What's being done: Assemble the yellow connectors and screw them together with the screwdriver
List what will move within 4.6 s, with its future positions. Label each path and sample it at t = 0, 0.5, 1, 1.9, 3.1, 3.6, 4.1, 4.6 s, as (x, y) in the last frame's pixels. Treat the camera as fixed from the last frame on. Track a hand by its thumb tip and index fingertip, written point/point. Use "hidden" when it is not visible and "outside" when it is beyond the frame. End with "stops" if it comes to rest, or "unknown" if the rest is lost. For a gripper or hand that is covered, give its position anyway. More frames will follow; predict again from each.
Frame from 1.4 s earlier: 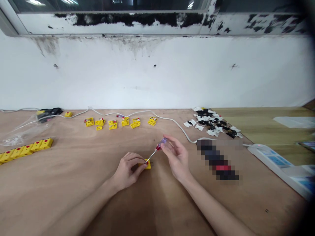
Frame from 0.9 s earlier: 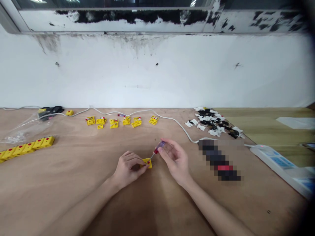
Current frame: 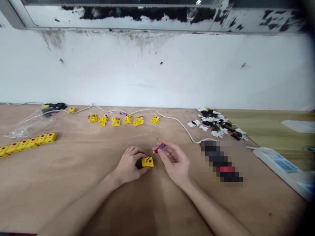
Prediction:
purple and red screwdriver: (157, 150) (157, 151) (156, 151) (155, 151) (148, 148) (148, 151) (155, 143) (154, 147)
right hand: (161, 152)/(162, 143) (160, 152)/(160, 144) (160, 152)/(160, 143) (158, 153)/(159, 144) (148, 148)/(142, 143) (148, 152)/(140, 147) (158, 146)/(155, 136) (156, 149)/(154, 140)

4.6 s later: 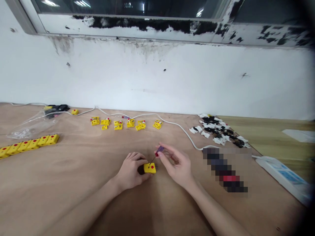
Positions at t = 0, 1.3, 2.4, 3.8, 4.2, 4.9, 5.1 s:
purple and red screwdriver: (157, 153) (151, 163) (153, 163) hidden (156, 164) (167, 159) (162, 158)
yellow connector with red button: (150, 168) (150, 168) (149, 168) (146, 168) (148, 169) (70, 140) (59, 136)
left hand: (152, 175)/(151, 166) (152, 175)/(152, 165) (152, 175)/(151, 165) (152, 174)/(151, 168) (152, 175)/(152, 166) (81, 139)/(71, 141) (67, 135)/(48, 138)
right hand: (160, 156)/(158, 145) (154, 157)/(158, 160) (161, 167)/(161, 164) (160, 171)/(159, 172) (154, 164)/(157, 170) (164, 158)/(161, 159) (163, 157)/(160, 159)

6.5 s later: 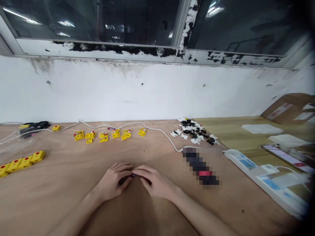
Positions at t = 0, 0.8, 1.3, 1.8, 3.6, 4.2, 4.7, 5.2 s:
purple and red screwdriver: (133, 175) (118, 176) (120, 161) (116, 159) (114, 160) (114, 160) (104, 164) (107, 160)
left hand: (130, 179)/(137, 174) (115, 168)/(122, 172) (115, 172)/(127, 168) (116, 175)/(126, 169) (113, 162)/(116, 161) (116, 163)/(118, 159) (127, 168)/(131, 167) (119, 168)/(122, 165)
right hand: (144, 179)/(132, 172) (145, 167)/(140, 161) (145, 168)/(140, 161) (145, 155)/(142, 148) unknown

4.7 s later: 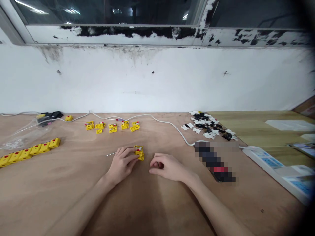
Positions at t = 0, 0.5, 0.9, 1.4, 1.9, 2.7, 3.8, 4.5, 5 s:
purple and red screwdriver: (114, 153) (117, 150) (119, 147) (152, 154) (177, 146) (162, 152) (169, 143) (163, 148) (157, 161)
yellow connector base: (140, 156) (140, 156) (140, 156) (140, 156) (140, 156) (140, 156) (141, 157) (143, 167) (151, 168)
yellow connector cover shell: (139, 149) (139, 149) (139, 149) (139, 149) (138, 148) (131, 139) (150, 172) (159, 145) (160, 144)
left hand: (136, 158)/(140, 157) (128, 158)/(131, 155) (119, 148)/(121, 147) (138, 158)/(142, 154) (134, 152)/(136, 146) (122, 146)/(132, 142) (137, 166)/(141, 157) (138, 172)/(142, 168) (127, 155)/(130, 155)
right hand: (151, 170)/(151, 170) (151, 164)/(151, 164) (157, 150)/(155, 151) (154, 149)/(151, 151) (175, 134)/(170, 138) (158, 153)/(158, 154) (162, 144)/(163, 144) (160, 150)/(158, 146) (153, 165)/(150, 161)

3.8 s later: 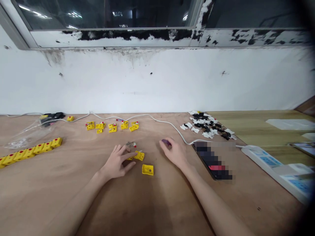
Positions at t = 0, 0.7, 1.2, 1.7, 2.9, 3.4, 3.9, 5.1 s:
purple and red screwdriver: (166, 142) (161, 147) (155, 159) (150, 168) (155, 155) (155, 155) (155, 155) (145, 144)
yellow connector base: (139, 156) (141, 166) (149, 167) (139, 174) (139, 171) stops
yellow connector cover shell: (148, 170) (157, 145) stops
small square yellow plate: (130, 158) (129, 154) (123, 155) (118, 152) stops
left hand: (135, 164)/(139, 155) (136, 170)/(140, 167) (126, 154)/(129, 154) (137, 157)/(141, 155) (140, 157)/(139, 163) (137, 178)/(142, 161) (141, 176)/(145, 173) (141, 175)/(146, 173)
right hand: (160, 143)/(161, 143) (159, 149)/(157, 145) (151, 163)/(148, 160) (144, 176)/(140, 165) (141, 162)/(141, 159) (146, 171)/(146, 168) (146, 172)/(144, 170) (148, 147)/(150, 144)

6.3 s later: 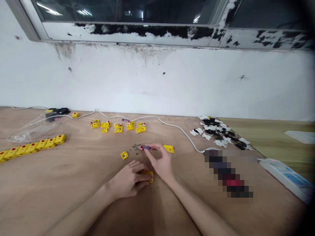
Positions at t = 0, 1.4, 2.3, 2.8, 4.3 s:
purple and red screwdriver: (143, 147) (165, 148) (165, 155) (165, 155) (163, 160)
right hand: (147, 149)/(148, 147) (170, 148)/(173, 143) (168, 151)/(170, 146) (168, 151)/(170, 146) (164, 160)/(167, 152)

